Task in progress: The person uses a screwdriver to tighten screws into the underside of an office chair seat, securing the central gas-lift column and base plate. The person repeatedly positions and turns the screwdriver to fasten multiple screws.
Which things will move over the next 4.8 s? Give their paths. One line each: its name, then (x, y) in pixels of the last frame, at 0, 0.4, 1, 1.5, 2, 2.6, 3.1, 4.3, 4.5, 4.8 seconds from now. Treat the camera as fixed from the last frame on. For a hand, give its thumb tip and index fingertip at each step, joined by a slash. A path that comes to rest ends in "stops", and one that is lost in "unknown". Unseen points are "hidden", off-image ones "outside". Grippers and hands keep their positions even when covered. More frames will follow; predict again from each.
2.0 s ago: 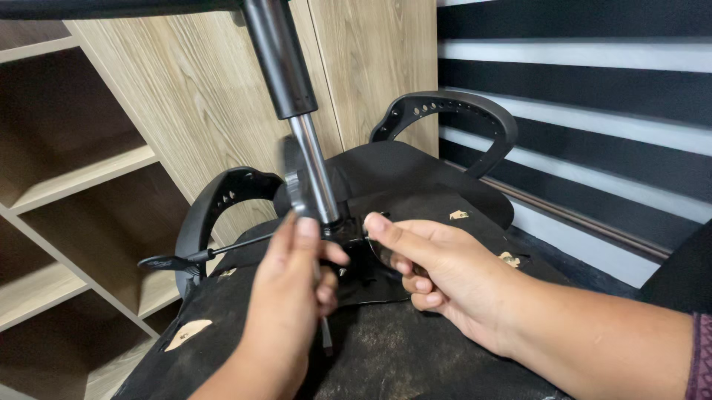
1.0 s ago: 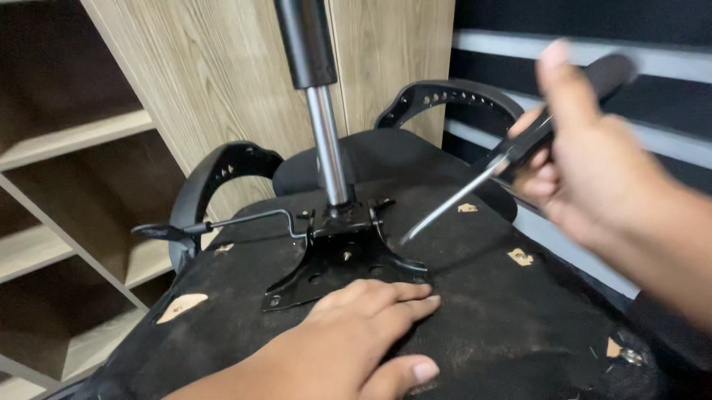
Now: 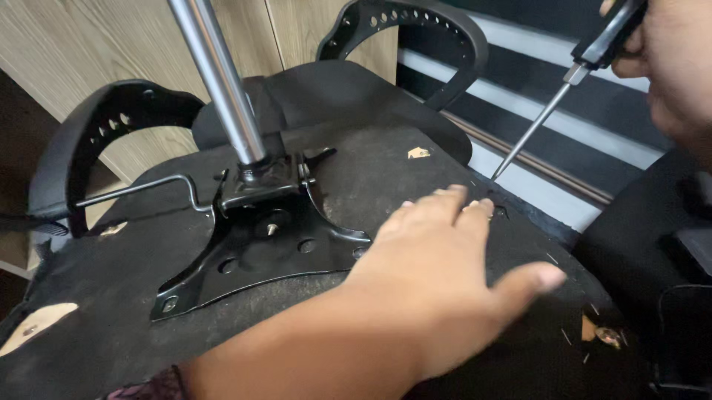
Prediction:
black-handled screwdriver: (590, 56) (554, 83) (543, 94) (498, 102) (488, 70) (447, 91) (460, 92) (499, 94) stops
bunch of silver screws: hidden hidden hidden hidden hidden hidden (525, 230) (308, 310) (300, 310) (291, 300)
left hand: (548, 277)/(471, 198) (511, 247)/(457, 201) (514, 261)/(472, 212) (469, 183)/(436, 164) (477, 94)/(575, 93) (475, 123)/(547, 113) (446, 168)/(540, 151) (331, 330)/(331, 288) (323, 327)/(323, 301) (315, 317)/(302, 285)
right hand: outside/(623, 31) (589, 1)/(570, 60) outside/(536, 55) (475, 59)/(505, 100) (440, 99)/(506, 154) (429, 137)/(469, 149) (439, 130)/(478, 153) (469, 78)/(480, 140) stops

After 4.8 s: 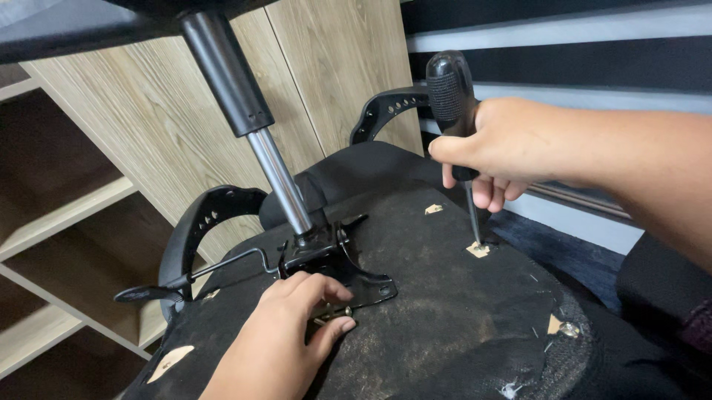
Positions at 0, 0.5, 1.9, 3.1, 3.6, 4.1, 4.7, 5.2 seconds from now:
left hand: (352, 329)/(342, 305) (355, 290)/(346, 278) (474, 249)/(466, 245) (473, 247)/(472, 243) (472, 247)/(471, 241) (469, 224)/(472, 208) (454, 111)/(459, 89) (477, 117)/(452, 120)
right hand: (439, 151)/(454, 186) (427, 149)/(454, 177) (421, 96)/(443, 74) (419, 92)/(448, 62) (427, 86)/(451, 65) (433, 89)/(444, 58) (445, 65)/(444, 51) (443, 76)/(458, 52)

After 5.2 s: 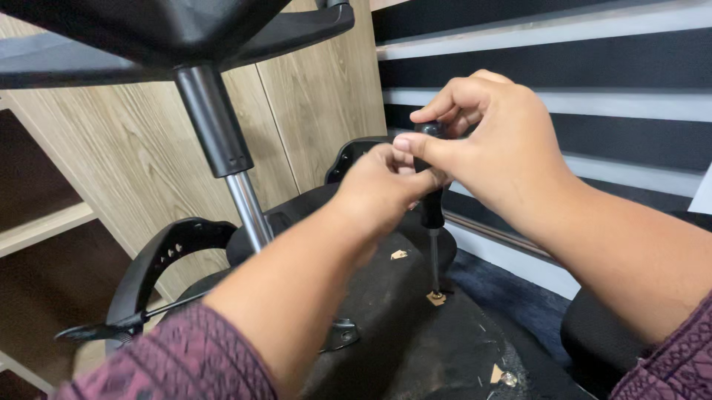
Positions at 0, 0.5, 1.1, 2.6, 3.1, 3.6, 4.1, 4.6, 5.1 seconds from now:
black-handled screwdriver: (432, 209) (435, 200) (433, 206) (419, 206) (433, 203) (416, 201) (424, 203) (431, 204) (442, 203)
left hand: (442, 177)/(421, 176) (439, 204)/(413, 196) (446, 210)/(456, 198) (447, 208)/(439, 203) (439, 205)/(438, 186) (430, 216)/(407, 196) (444, 202)/(444, 181) (456, 227)/(452, 207) (444, 294)/(442, 282)
right hand: (411, 142)/(425, 122) (408, 151)/(432, 122) (408, 138)/(424, 109) (399, 147)/(398, 129) (416, 124)/(425, 100) (412, 157)/(410, 149) (412, 151)/(403, 126) (411, 132)/(413, 113) (432, 142)/(453, 105)

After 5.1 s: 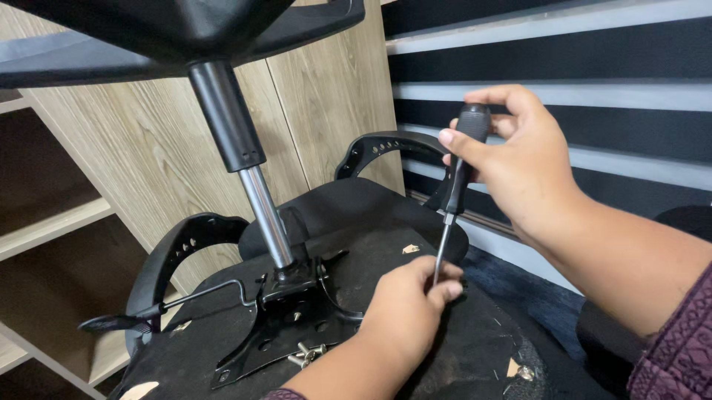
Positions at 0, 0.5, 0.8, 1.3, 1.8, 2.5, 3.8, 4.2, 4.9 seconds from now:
black-handled screwdriver: (455, 198) (422, 215) (401, 214) (415, 214) (420, 200) (451, 164) (441, 191) stops
left hand: (456, 289)/(454, 277) (427, 266)/(432, 269) (420, 262)/(422, 264) (429, 264)/(432, 267) (429, 250)/(438, 243) (455, 293)/(441, 284) (455, 291)/(446, 283) (454, 290)/(447, 284) (456, 289)/(438, 290)
right hand: (446, 136)/(468, 98) (441, 193)/(436, 202) (450, 299)/(456, 289) (447, 296)/(450, 280) (416, 234)/(404, 186) (434, 160)/(476, 45) (416, 196)/(434, 98) (406, 154)/(426, 105) (425, 142)/(428, 106)

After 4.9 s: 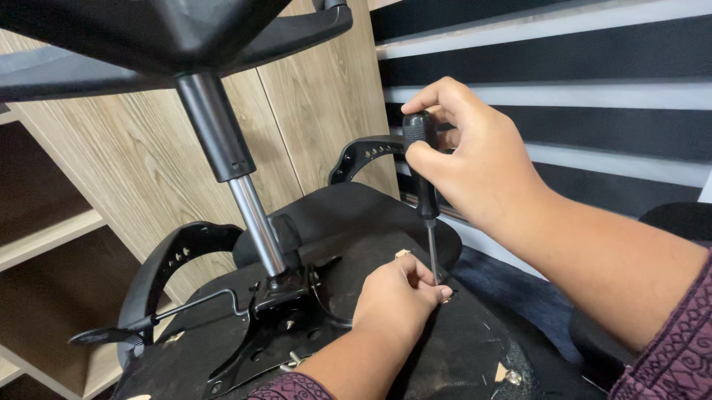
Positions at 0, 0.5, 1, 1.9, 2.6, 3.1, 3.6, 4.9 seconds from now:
left hand: (447, 294)/(428, 295) (443, 298)/(441, 286) (442, 294)/(439, 293) (448, 293)/(439, 293) (447, 298)/(440, 293) (442, 295)/(446, 285) (438, 295)/(449, 281) (440, 294)/(435, 279)
right hand: (409, 150)/(410, 114) (399, 167)/(412, 117) (400, 165)/(401, 113) (389, 176)/(386, 117) (403, 170)/(396, 123) (395, 175)/(397, 116) (401, 172)/(397, 116) (408, 161)/(425, 95)

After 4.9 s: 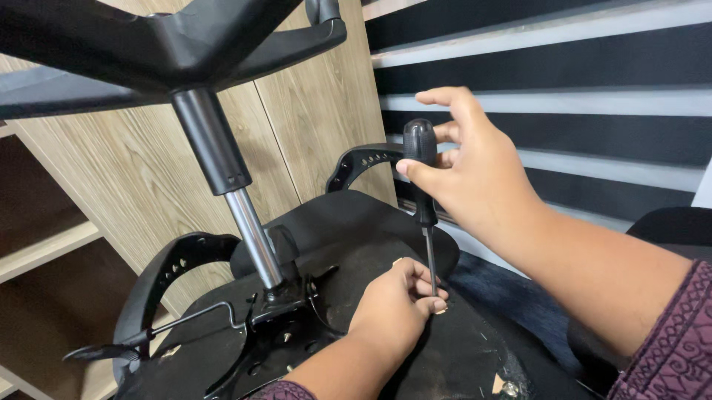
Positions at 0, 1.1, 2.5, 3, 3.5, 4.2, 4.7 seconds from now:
black-handled screwdriver: (425, 208) (488, 223) (428, 213) stops
left hand: (440, 302)/(434, 287) (450, 304)/(437, 286) (443, 288)/(436, 290) (446, 306)/(426, 299) (441, 301)/(437, 292) (447, 302)/(428, 296) (439, 297)/(434, 287)
right hand: (405, 170)/(420, 106) (526, 186)/(518, 200) (411, 172)/(424, 137) stops

